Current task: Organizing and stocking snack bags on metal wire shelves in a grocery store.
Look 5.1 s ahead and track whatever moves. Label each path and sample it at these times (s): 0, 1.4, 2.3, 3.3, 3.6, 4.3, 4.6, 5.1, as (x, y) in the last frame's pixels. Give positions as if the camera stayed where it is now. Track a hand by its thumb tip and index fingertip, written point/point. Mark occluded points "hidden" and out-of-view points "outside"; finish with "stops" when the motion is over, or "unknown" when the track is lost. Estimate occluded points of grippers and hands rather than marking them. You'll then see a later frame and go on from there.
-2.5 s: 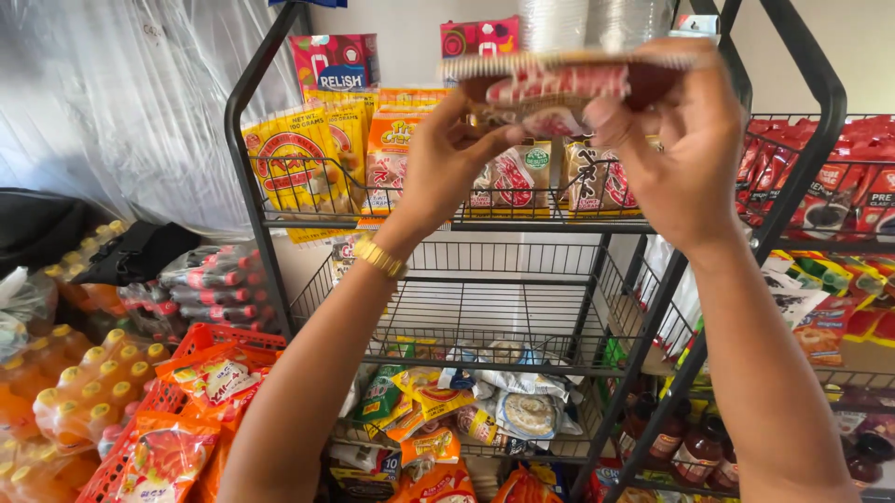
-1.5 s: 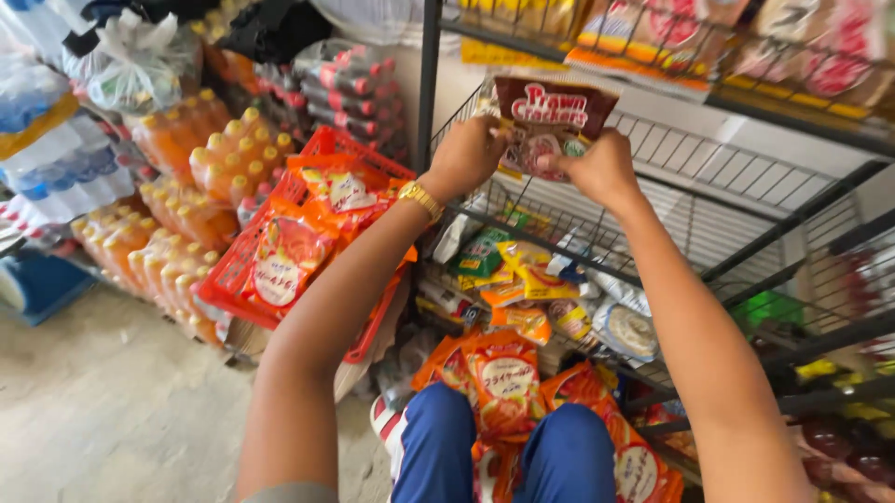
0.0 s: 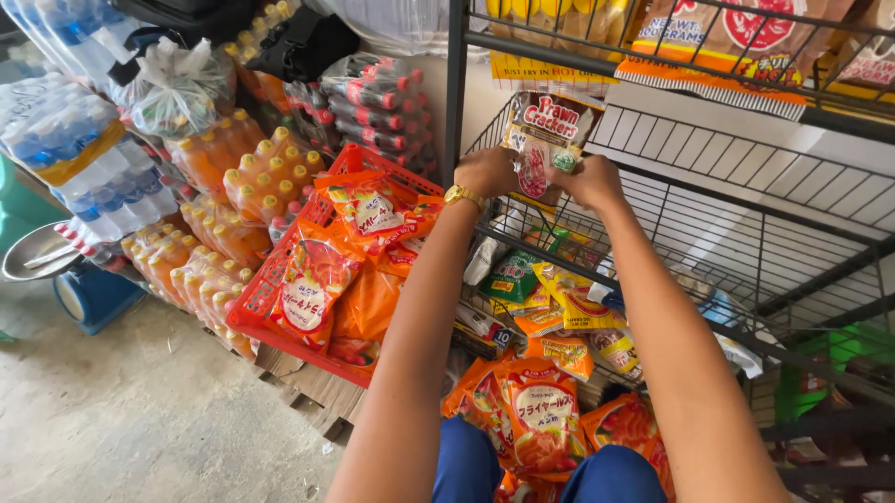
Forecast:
brown Prawn Crackers bag: (543, 147) (544, 145) (547, 146) (544, 152) (539, 151) (584, 132) stops
left hand: (520, 181)/(521, 158) (529, 189)/(503, 163) (524, 187)/(499, 174) (514, 183)/(504, 177) (519, 193)/(513, 173) (680, 175)/(693, 168) outside outside
right hand: (545, 173)/(564, 183) (551, 189)/(567, 203) (549, 193)/(556, 193) (545, 204)/(556, 207) (541, 204)/(557, 209) (847, 134)/(862, 138) unknown

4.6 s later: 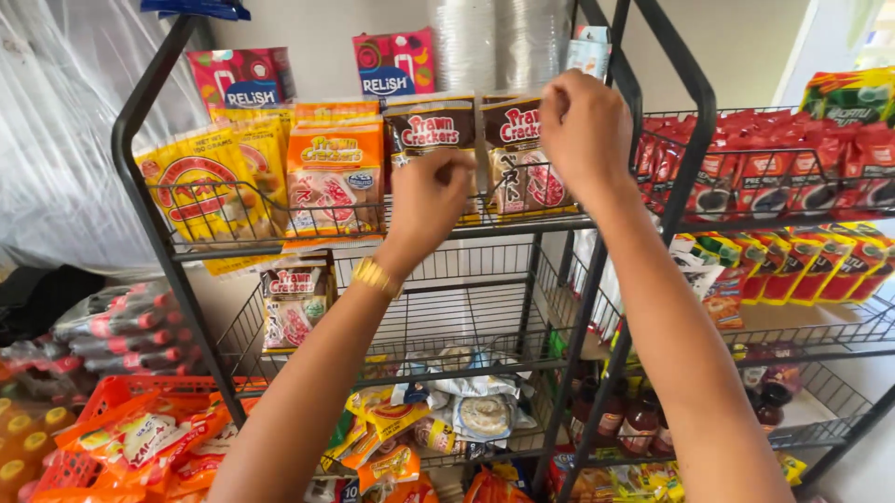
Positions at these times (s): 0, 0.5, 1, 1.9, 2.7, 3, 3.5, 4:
brown Prawn Crackers bag: (526, 156) (543, 160) (539, 156) (355, 283) (295, 306) (300, 310) (290, 307) (290, 305)
left hand: (462, 165)/(471, 164) (509, 199)/(499, 203) (511, 186)/(496, 200) (311, 309)/(304, 293) (276, 320)/(259, 318) (291, 322)/(276, 300) (319, 327)/(304, 299) (313, 328)/(300, 295)
right hand: (548, 93)/(553, 96) (576, 154)/(587, 155) (564, 150)/(574, 149) (400, 290)/(378, 266) (298, 314)/(309, 310) (302, 318)/(309, 314) (319, 309)/(319, 301) (322, 339)/(322, 314)

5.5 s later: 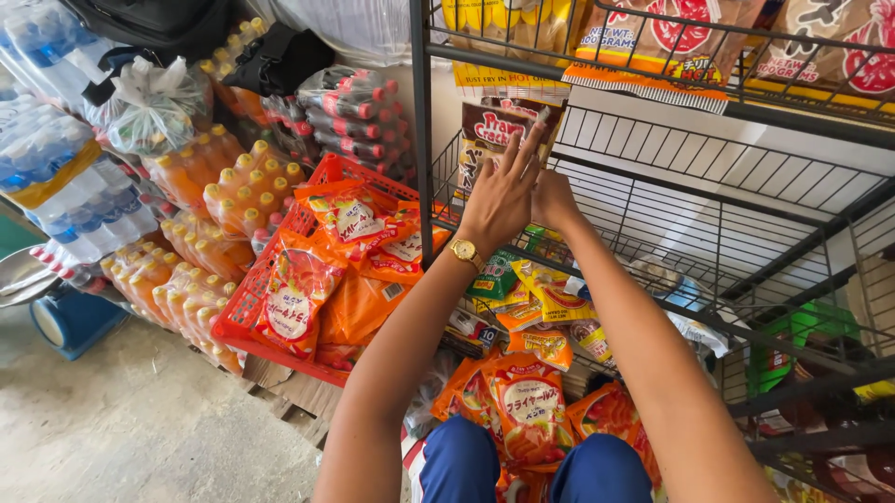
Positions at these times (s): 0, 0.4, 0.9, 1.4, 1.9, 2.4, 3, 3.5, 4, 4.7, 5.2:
left hand: (531, 186)/(535, 155) (526, 190)/(540, 153) (523, 195)/(536, 159) (525, 194)/(536, 161) (522, 198)/(533, 164) (524, 202)/(534, 160) (522, 203)/(530, 171) (525, 204)/(529, 173) (524, 206)/(524, 179) (523, 205)/(525, 184) (540, 214)/(543, 186)
right hand: (522, 190)/(526, 189) (524, 201)/(528, 184) (528, 190)/(531, 188) (528, 198)/(533, 188) (522, 199)/(524, 184) (524, 195)/(525, 185) (520, 186)/(522, 183) (522, 193)/(526, 193) (518, 192)/(520, 189) (525, 200)/(528, 199) (580, 230)/(581, 218)

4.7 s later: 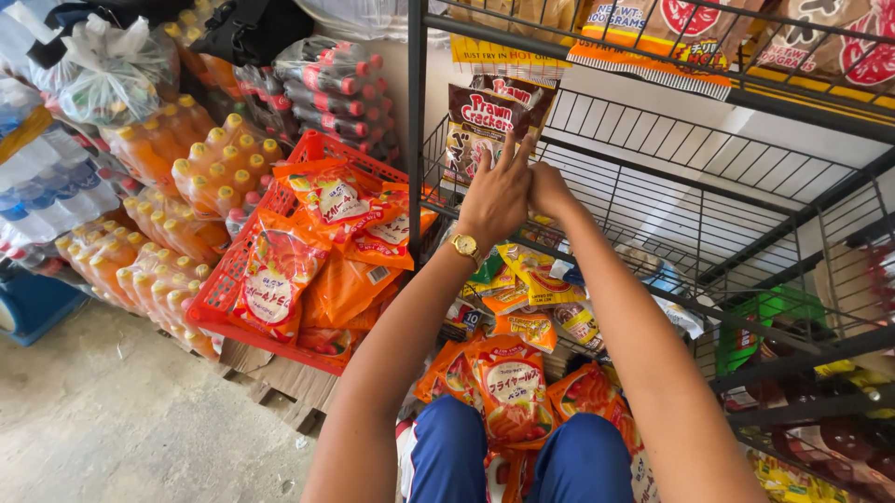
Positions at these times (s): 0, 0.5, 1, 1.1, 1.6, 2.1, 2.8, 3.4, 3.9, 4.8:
brown Prawn Crackers bag: (480, 137) (512, 129) stops
brown Prawn Crackers bag: (836, 46) (836, 46) (836, 46) (836, 46) outside outside outside (833, 130) (531, 156) (491, 156)
left hand: (521, 190)/(523, 168) (541, 200)/(544, 171) (860, 126)/(880, 108) outside outside outside outside (648, 179)/(649, 121) (485, 185)/(482, 177) (478, 172)/(466, 174)
right hand: (519, 185)/(521, 184) (580, 216)/(581, 204) outside outside outside outside outside (812, 147)/(828, 99) (551, 174)/(572, 191) (497, 173)/(511, 187)

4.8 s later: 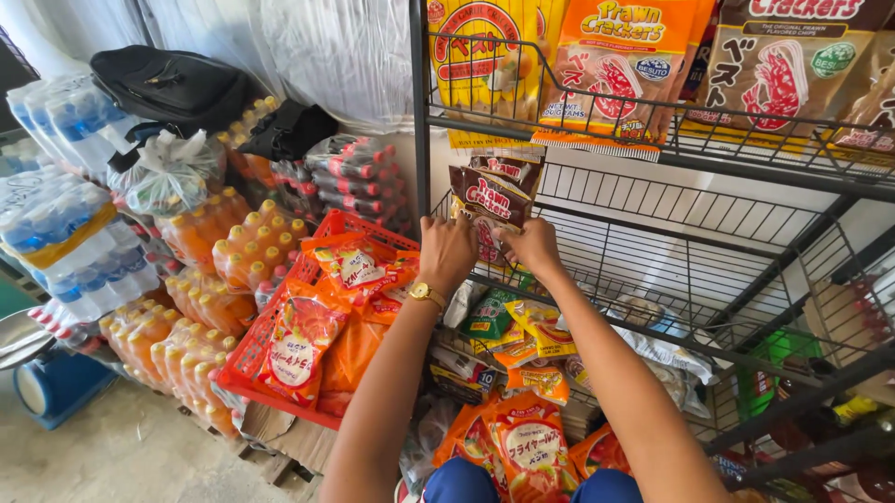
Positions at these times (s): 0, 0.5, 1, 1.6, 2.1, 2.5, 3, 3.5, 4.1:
right hand: (493, 231)/(506, 242) (501, 223)/(507, 242) (506, 219)/(523, 218) (508, 216)/(507, 203) (509, 229)/(511, 223) (515, 232)/(513, 233) (518, 206)/(517, 203) (502, 229)/(499, 202) (508, 256)/(507, 231)

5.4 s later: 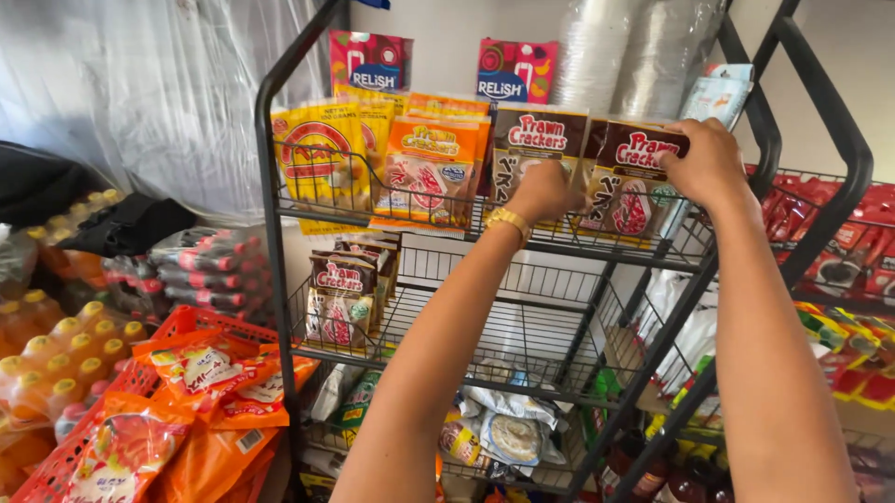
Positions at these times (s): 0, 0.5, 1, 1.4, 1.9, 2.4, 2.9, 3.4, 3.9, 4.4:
brown Prawn Crackers bag: (629, 182) (629, 173) (638, 167) (660, 155) (461, 311) (340, 304) (332, 303) (325, 307) stops
left hand: (588, 205)/(562, 196) (589, 203)/(569, 173) (585, 197)/(575, 188) (579, 167)/(601, 130) (367, 299)/(381, 262) (293, 307)/(284, 295) (305, 315)/(306, 312) (307, 314)/(302, 299) (312, 316)/(306, 305) (312, 314)/(304, 298)
right hand: (661, 158)/(672, 131) (648, 140)/(654, 132) (667, 148)/(664, 139) (642, 166)/(654, 125) (461, 297)/(450, 259) (339, 314)/(348, 295) (331, 323)/(341, 317) (336, 317)/(348, 318) (337, 311)/(347, 317) (337, 300)/(345, 300)

